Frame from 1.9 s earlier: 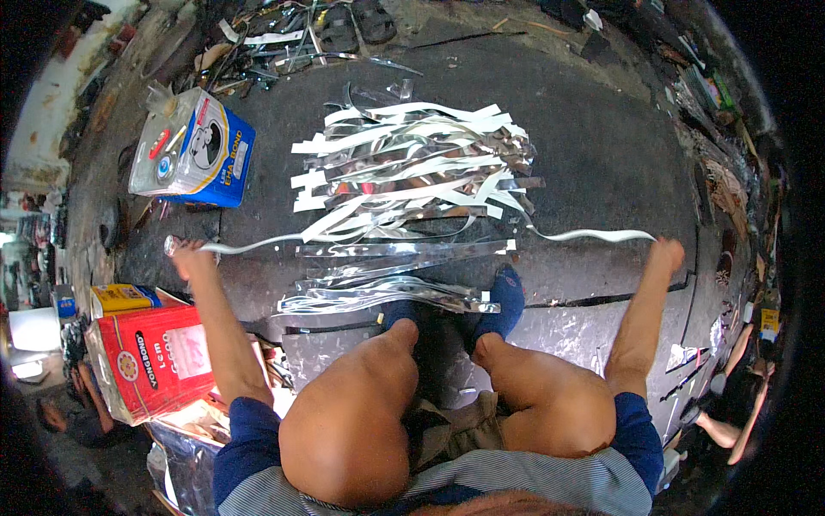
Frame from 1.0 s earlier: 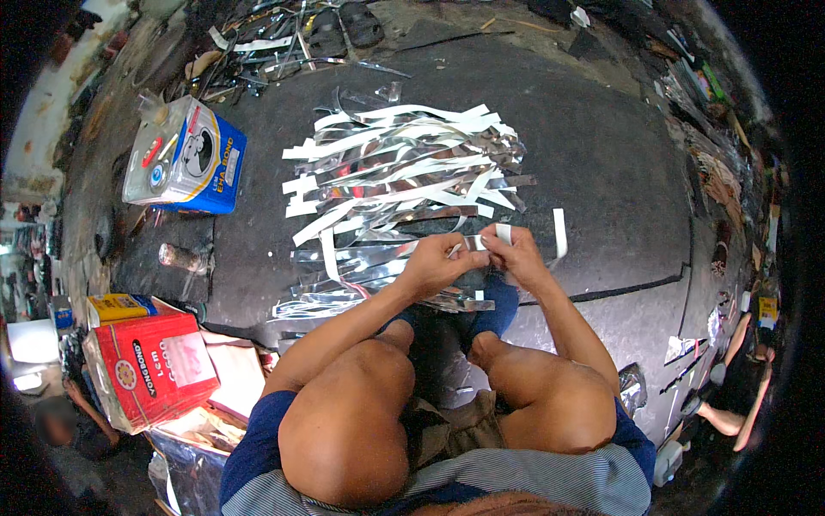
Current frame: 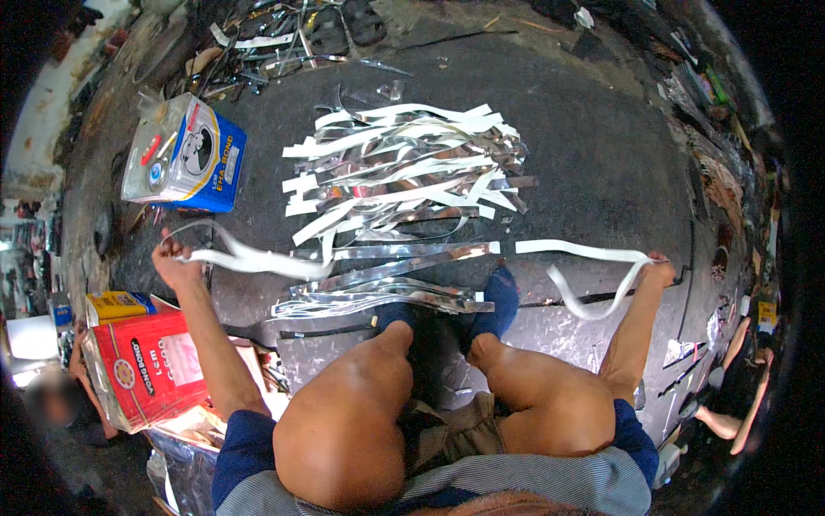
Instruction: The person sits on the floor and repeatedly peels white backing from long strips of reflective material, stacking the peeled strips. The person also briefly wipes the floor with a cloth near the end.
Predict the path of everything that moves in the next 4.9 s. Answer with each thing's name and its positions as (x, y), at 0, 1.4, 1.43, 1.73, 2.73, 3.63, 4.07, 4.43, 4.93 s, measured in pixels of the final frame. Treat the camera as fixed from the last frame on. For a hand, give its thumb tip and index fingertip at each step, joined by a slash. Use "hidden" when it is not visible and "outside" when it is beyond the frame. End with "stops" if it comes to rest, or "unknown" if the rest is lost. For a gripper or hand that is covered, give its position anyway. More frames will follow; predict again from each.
bunch of white-backed reflective strips: (580, 253) (480, 232) (480, 231) (549, 241) (587, 249) (482, 257) (494, 243) (486, 238) (588, 268)
left hand: (165, 237)/(170, 227) (462, 230)/(452, 238) (454, 228)/(445, 235) (358, 184)/(354, 206) (170, 221)/(177, 210) (470, 269)/(455, 266) (486, 254)/(459, 257) (478, 230)/(469, 238) (177, 236)/(183, 235)
right hand: (670, 258)/(663, 247) (492, 211)/(482, 217) (498, 207)/(487, 211) (582, 186)/(570, 189) (661, 236)/(658, 230) (493, 257)/(497, 251) (482, 245)/(480, 248) (506, 222)/(497, 225) (663, 256)/(658, 246)

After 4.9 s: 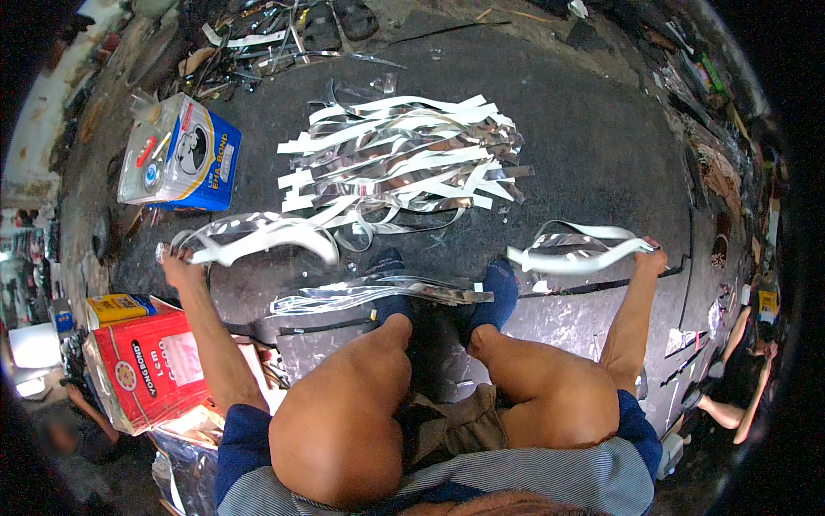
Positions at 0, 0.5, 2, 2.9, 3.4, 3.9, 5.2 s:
bunch of white-backed reflective strips: (580, 255) (543, 271) (486, 226) (578, 255) (449, 109) (354, 82) hidden
left hand: (174, 239)/(180, 238) (393, 238)/(379, 239) (462, 230)/(464, 241) (178, 232)/(182, 235) (434, 94)/(428, 82) (406, 162)/(401, 152) (445, 214)/(427, 213)
right hand: (655, 244)/(650, 235) (466, 301)/(472, 287) (463, 224)/(469, 223) (654, 248)/(650, 244) (425, 174)/(424, 107) outside (498, 206)/(494, 201)

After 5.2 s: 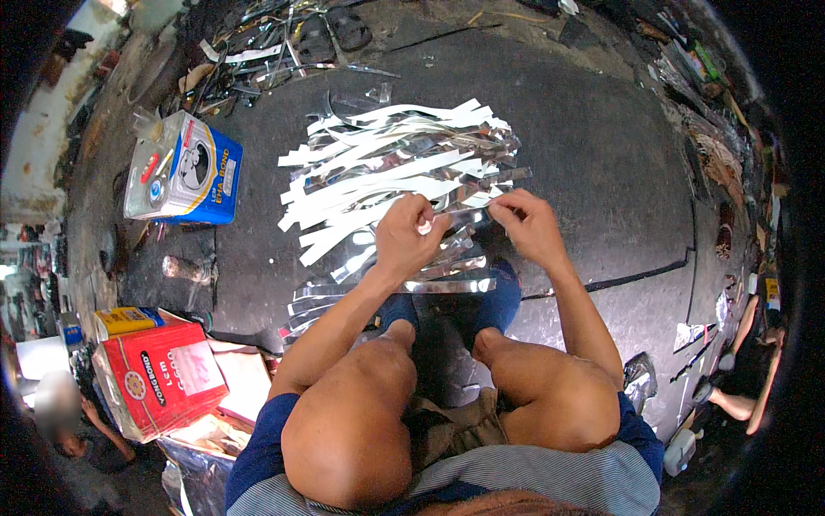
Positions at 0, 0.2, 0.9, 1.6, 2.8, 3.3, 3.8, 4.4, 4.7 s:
bunch of white-backed reflective strips: (462, 215) (463, 224) (467, 220) (437, 236) (453, 272) (460, 211) (460, 197) (536, 211) (558, 234)
left hand: (446, 216)/(428, 216) (462, 220)/(449, 215) (459, 232)/(464, 211) (445, 242)/(447, 250) (434, 268)/(422, 258) (455, 222)/(443, 222) (457, 195)/(448, 216) (196, 228)/(203, 222) (203, 224)/(214, 224)
right hand: (500, 206)/(497, 201) (479, 223)/(474, 217) (475, 208)/(468, 221) (442, 226)/(446, 245) (471, 285)/(472, 269) (469, 200)/(470, 206) (467, 182)/(455, 197) (645, 217)/(640, 206) (585, 184)/(597, 186)

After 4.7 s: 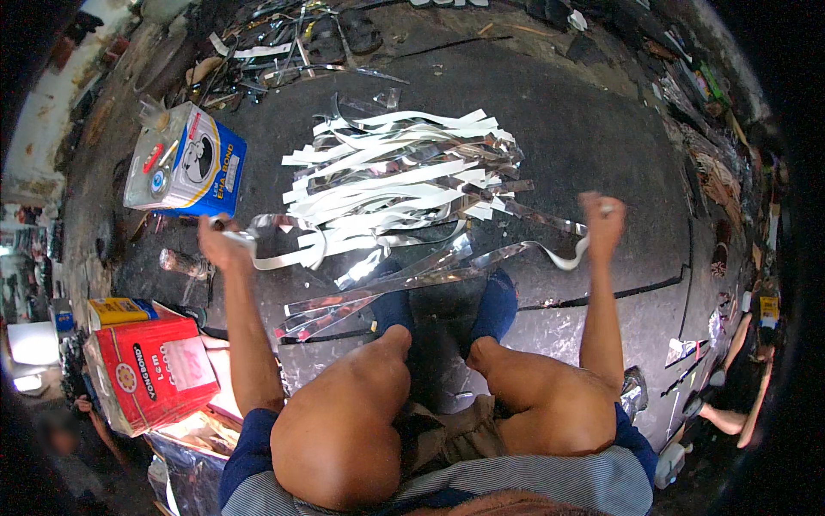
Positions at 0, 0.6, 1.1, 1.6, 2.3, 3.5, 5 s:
bunch of white-backed reflective strips: (562, 248) (544, 256) (491, 215) (452, 155) (568, 234) (482, 228) (566, 243)
left hand: (205, 216)/(216, 217) (451, 270)/(437, 272) (485, 218)/(460, 234) (251, 176)/(271, 164) (210, 218)/(211, 216) (464, 243)/(445, 250) (242, 205)/(253, 211)
right hand: (590, 199)/(601, 202) (484, 254)/(485, 248) (490, 195)/(476, 201) (620, 167)/(605, 152) (585, 212)/(591, 200) (476, 219)/(475, 226) (506, 240)/(512, 222)

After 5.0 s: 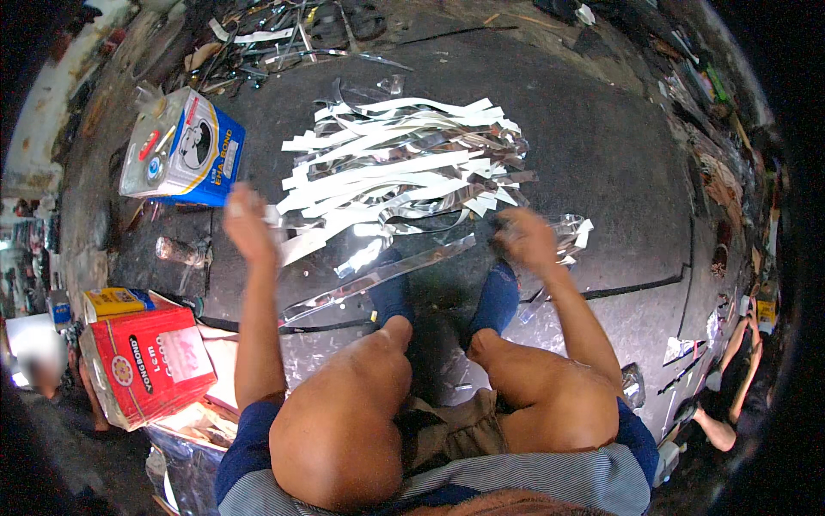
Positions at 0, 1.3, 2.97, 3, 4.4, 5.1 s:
bunch of white-backed reflective strips: (565, 235) (484, 206) (483, 249) (484, 250) (397, 158) hidden
left hand: (235, 197)/(247, 203) (457, 201)/(457, 204) (485, 233)/(460, 249) (486, 232)/(462, 246) outside (370, 211)/(356, 157)
right hand: (503, 231)/(509, 213) (513, 179)/(490, 179) (489, 217)/(480, 239) (491, 214)/(481, 235) (297, 75)/(310, 33) (509, 159)/(521, 164)

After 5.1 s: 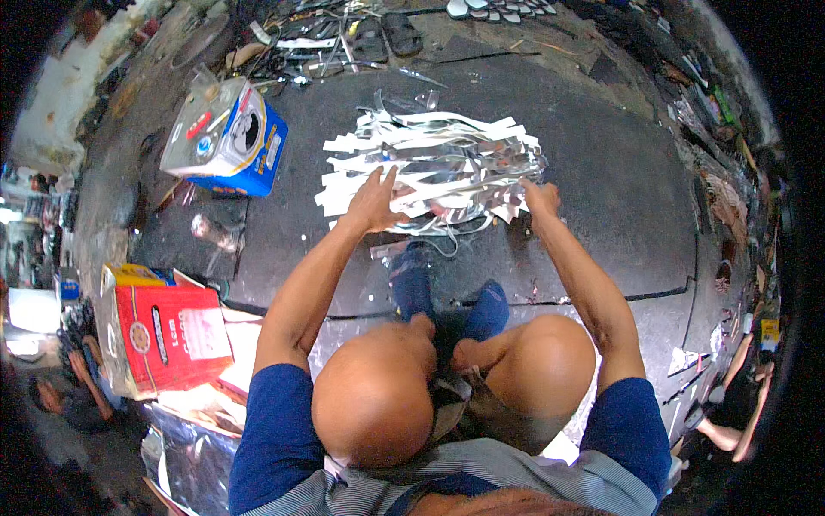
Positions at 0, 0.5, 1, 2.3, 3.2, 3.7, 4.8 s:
pile of white and silver strips: (436, 170) (430, 182) (426, 190) (400, 257) (360, 279) stops
small drinking glass: (204, 83) (204, 83) (204, 83) (204, 83) (204, 83) (204, 83) (416, 163)
left hand: (397, 212)/(387, 162) (414, 109)/(408, 96) (423, 137)/(418, 122) (391, 248)/(380, 233) (252, 240)/(251, 237) (200, 85)/(164, 100) (414, 182)/(397, 149)
right hand: (521, 171)/(532, 175) (448, 112)/(459, 113) (452, 136)/(467, 140) (480, 256)/(485, 243) (448, 325)/(443, 297) (470, 305)/(471, 288) (397, 191)/(405, 149)

